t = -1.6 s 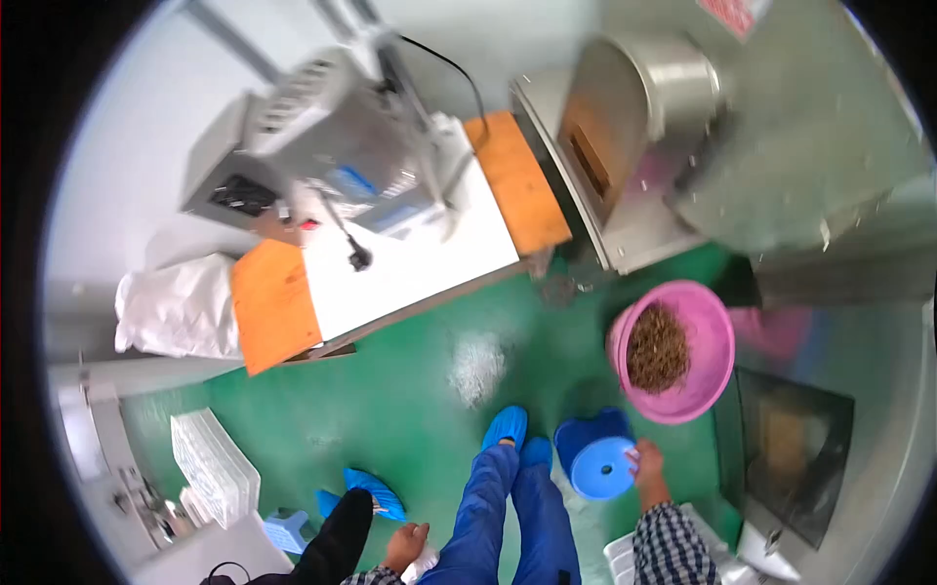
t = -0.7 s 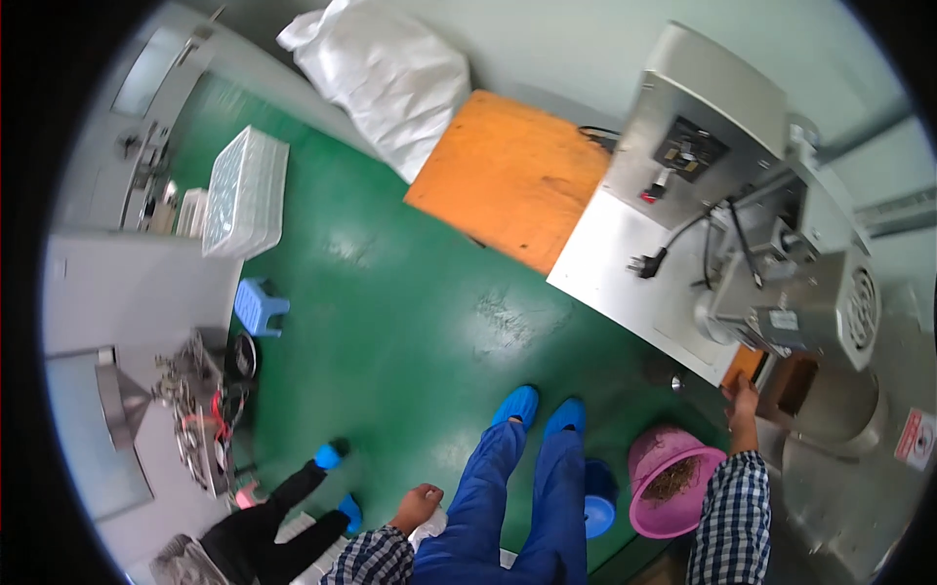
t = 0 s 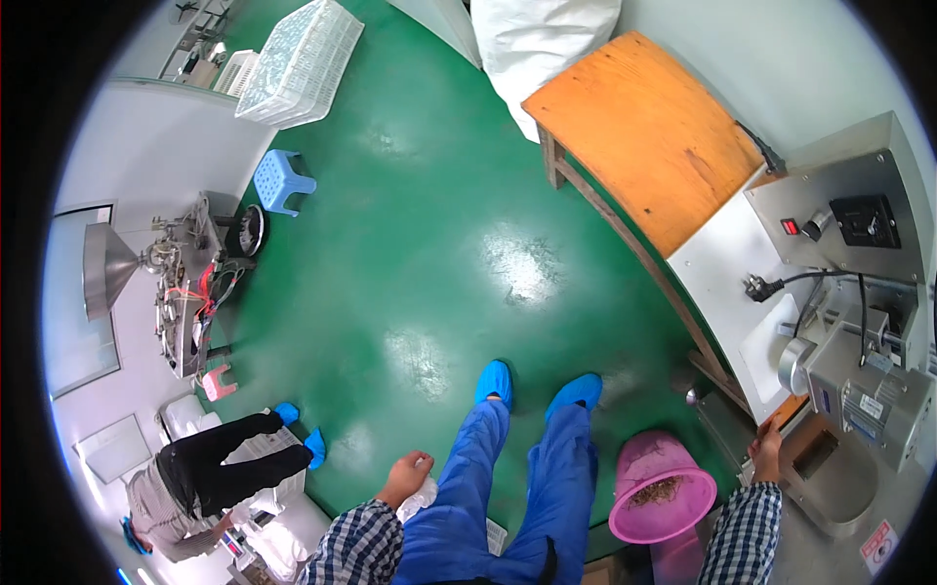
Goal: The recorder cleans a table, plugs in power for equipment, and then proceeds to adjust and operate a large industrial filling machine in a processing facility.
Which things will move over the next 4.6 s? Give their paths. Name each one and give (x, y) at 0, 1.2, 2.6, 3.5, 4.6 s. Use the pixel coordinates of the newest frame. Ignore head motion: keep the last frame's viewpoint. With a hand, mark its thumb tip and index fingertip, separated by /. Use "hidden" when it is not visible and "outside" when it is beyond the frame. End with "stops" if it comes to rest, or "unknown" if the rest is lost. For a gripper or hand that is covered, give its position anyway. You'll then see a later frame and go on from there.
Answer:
crumpled white cloth: (419, 497) (563, 224) (574, 175) (513, 174) (486, 183)
orange wooden table: (659, 154) (634, 163) (644, 173) (572, 116) (512, 116)
metal capping machine with white base: (827, 307) (820, 298) (776, 296) (737, 225) (667, 80)
left hand: (433, 459)/(431, 458) (581, 154)/(561, 169) (592, 111)/(588, 115) (501, 109)/(510, 126) (450, 136)/(464, 157)
right hand: (781, 414)/(765, 427) (788, 417)/(774, 410) (758, 429)/(744, 419) (774, 384)/(756, 376) (724, 267)/(716, 271)

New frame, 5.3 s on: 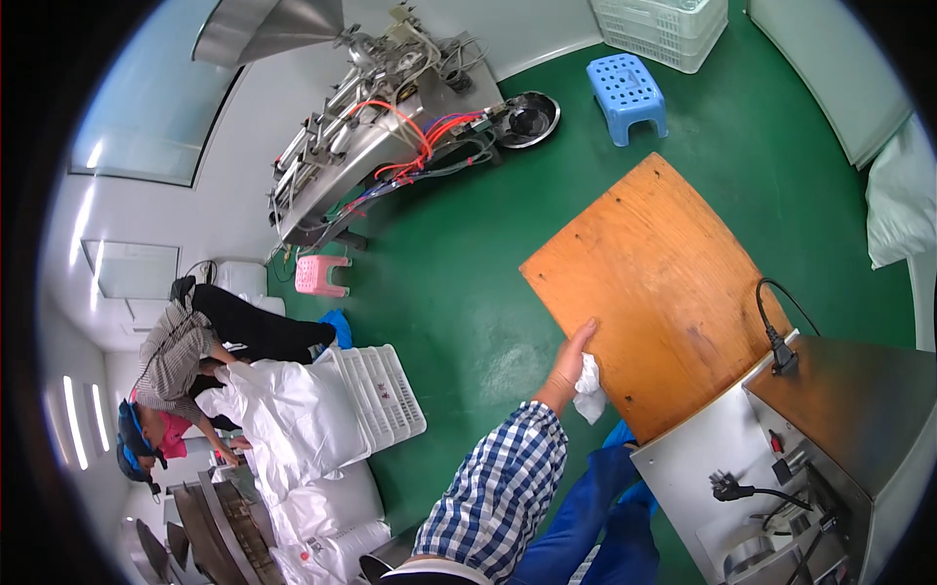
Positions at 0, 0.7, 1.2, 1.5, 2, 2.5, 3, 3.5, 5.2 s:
crumpled white cloth: (589, 389) (498, 552) outside outside outside outside outside outside hidden
orange wooden table: (671, 307) (650, 293) (650, 313) stops
metal capping machine with white base: (805, 490) (809, 435) (821, 466) stops
left hand: (588, 323)/(604, 324) (508, 521)/(505, 523) (445, 580)/(459, 569) outside (245, 556)/outside outside outside unknown
right hand: (701, 560)/(708, 547) (723, 561)/(735, 542) (681, 563)/(681, 554) outside outside outside outside outside unknown

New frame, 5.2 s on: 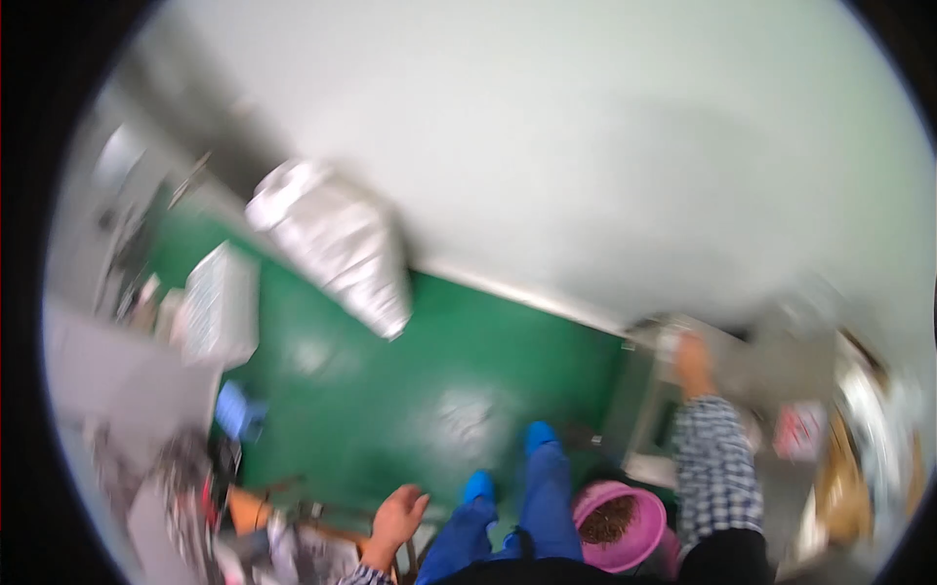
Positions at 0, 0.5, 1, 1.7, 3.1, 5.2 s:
crumpled white cloth: (669, 348) (707, 355) hidden hidden hidden hidden
black power cord with plug: (297, 581) (297, 581) (367, 502) (375, 515) (353, 511) outside
left hand: (428, 499)/(418, 492) (441, 546)/(438, 550) (347, 558)/(358, 554) (318, 565)/(326, 559) outside/(378, 584) outside
right hand: (682, 346)/(686, 333) (693, 351)/(690, 355) (558, 324)/(556, 327) (295, 551)/(293, 543) (250, 546)/(257, 550) (362, 571)/(367, 575)

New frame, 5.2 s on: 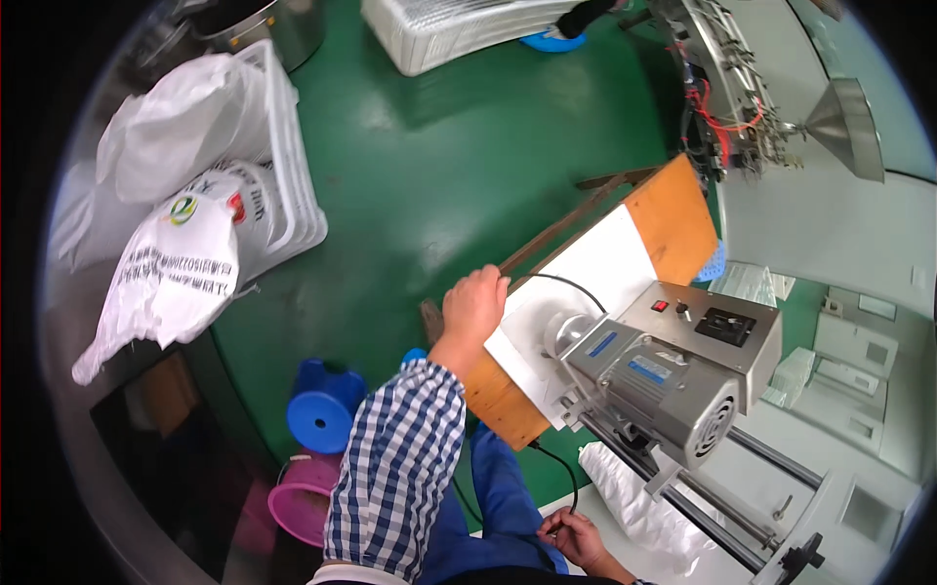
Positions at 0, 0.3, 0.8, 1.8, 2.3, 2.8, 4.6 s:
black power cord with plug: (471, 505) (492, 435) (642, 506) outside (806, 459) (822, 380) (780, 62)
left hand: (508, 281)/(494, 286) (626, 245)/(616, 254) (827, 408)/(812, 407) (865, 462)/(863, 453) (863, 402)/(861, 397) (876, 296)/(872, 279) (870, 72)/(868, 65)
right hand: (566, 515)/(560, 522) (584, 537)/(575, 544) (621, 541)/(615, 546) (752, 540)/(743, 546) (775, 460)/(775, 456) (785, 420)/(784, 417) (787, 75)/(779, 66)

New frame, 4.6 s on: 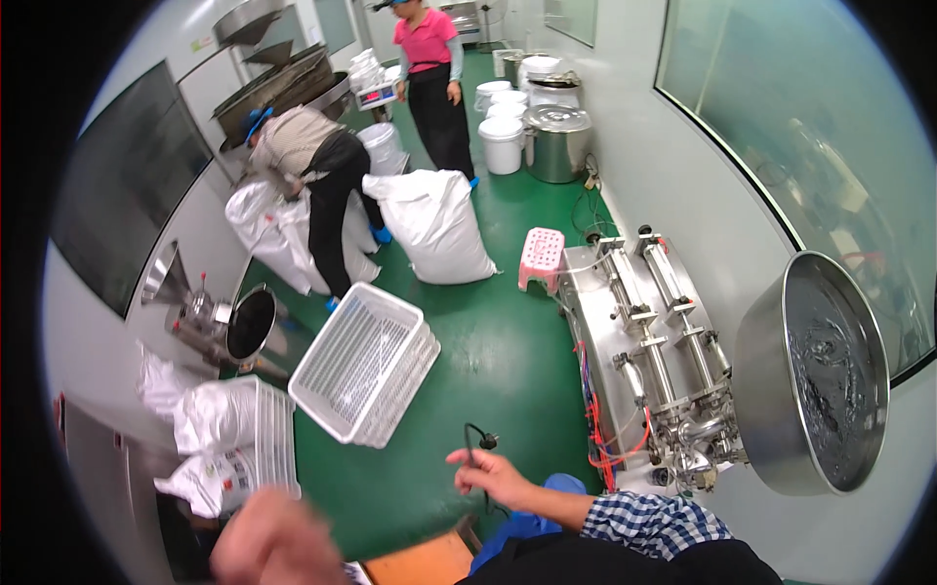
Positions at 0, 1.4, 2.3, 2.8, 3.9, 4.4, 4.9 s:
black power cord with plug: (477, 442) (442, 240) (444, 269) hidden hidden (452, 291) (482, 249)
pink plastic stool: (542, 257) (542, 257) (521, 229) (508, 211) stops
yellow and beige power strip: (591, 180) (591, 180) (591, 180) (591, 180) (591, 180) (556, 251) (507, 233)
left hand: (317, 504)/(300, 487) (447, 247)/(444, 249) (451, 268)/(451, 274) (451, 299)/(446, 312) unknown
right hand: (472, 469)/(460, 457) (544, 243)/(545, 249) (546, 233)/(548, 245) (570, 234)/(581, 229) (543, 230)/(551, 224) (540, 241)/(550, 246) (503, 242)/(507, 251)

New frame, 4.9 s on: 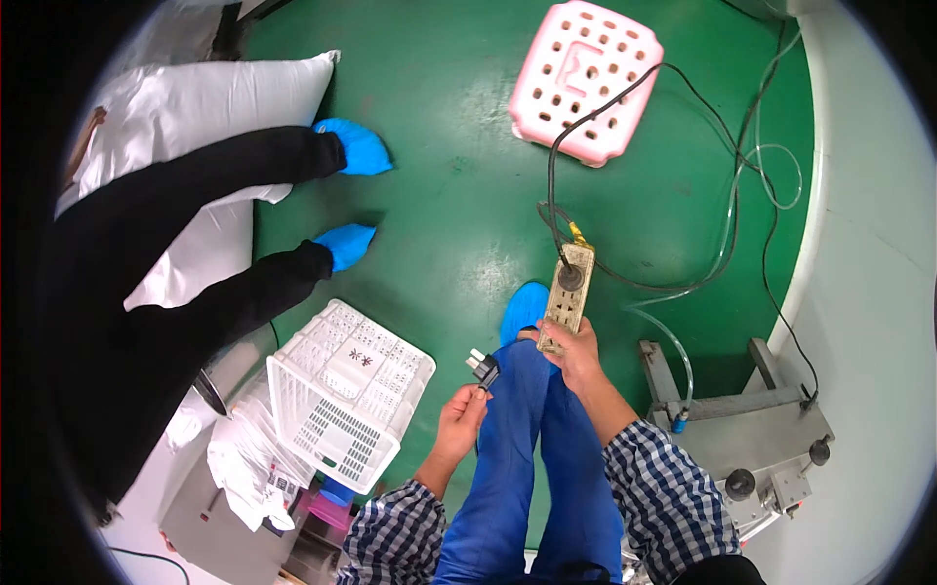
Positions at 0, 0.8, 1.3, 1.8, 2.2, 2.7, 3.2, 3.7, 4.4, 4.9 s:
black power cord with plug: (485, 370) (507, 353) (503, 350) (515, 339) (523, 333) (529, 298) (540, 387) stops
pink plastic stool: (586, 80) (586, 80) (586, 80) (586, 80) (586, 80) (586, 80) (586, 80) (609, 76) (577, 79) (577, 79)
yellow and beige power strip: (567, 295) (510, 307) (501, 315) (506, 310) (522, 298) (529, 271) (521, 292) stops
left hand: (482, 391)/(489, 396) (471, 374)/(491, 390) (469, 371)/(485, 388) (488, 360)/(498, 381) (491, 352)/(500, 376) (519, 319)/(522, 326) (475, 395)/(479, 399) (472, 502)/(481, 506) (547, 534)/(556, 534) (574, 532)/(583, 531)
right hand: (549, 320)/(558, 316) (532, 319)/(502, 315) (520, 330)/(501, 321) (526, 323)/(508, 316) (540, 318)/(513, 308) (551, 293)/(555, 287) (562, 213)/(558, 185) (647, 113)/(650, 115) (657, 65)/(662, 75) (554, 256)/(562, 237)

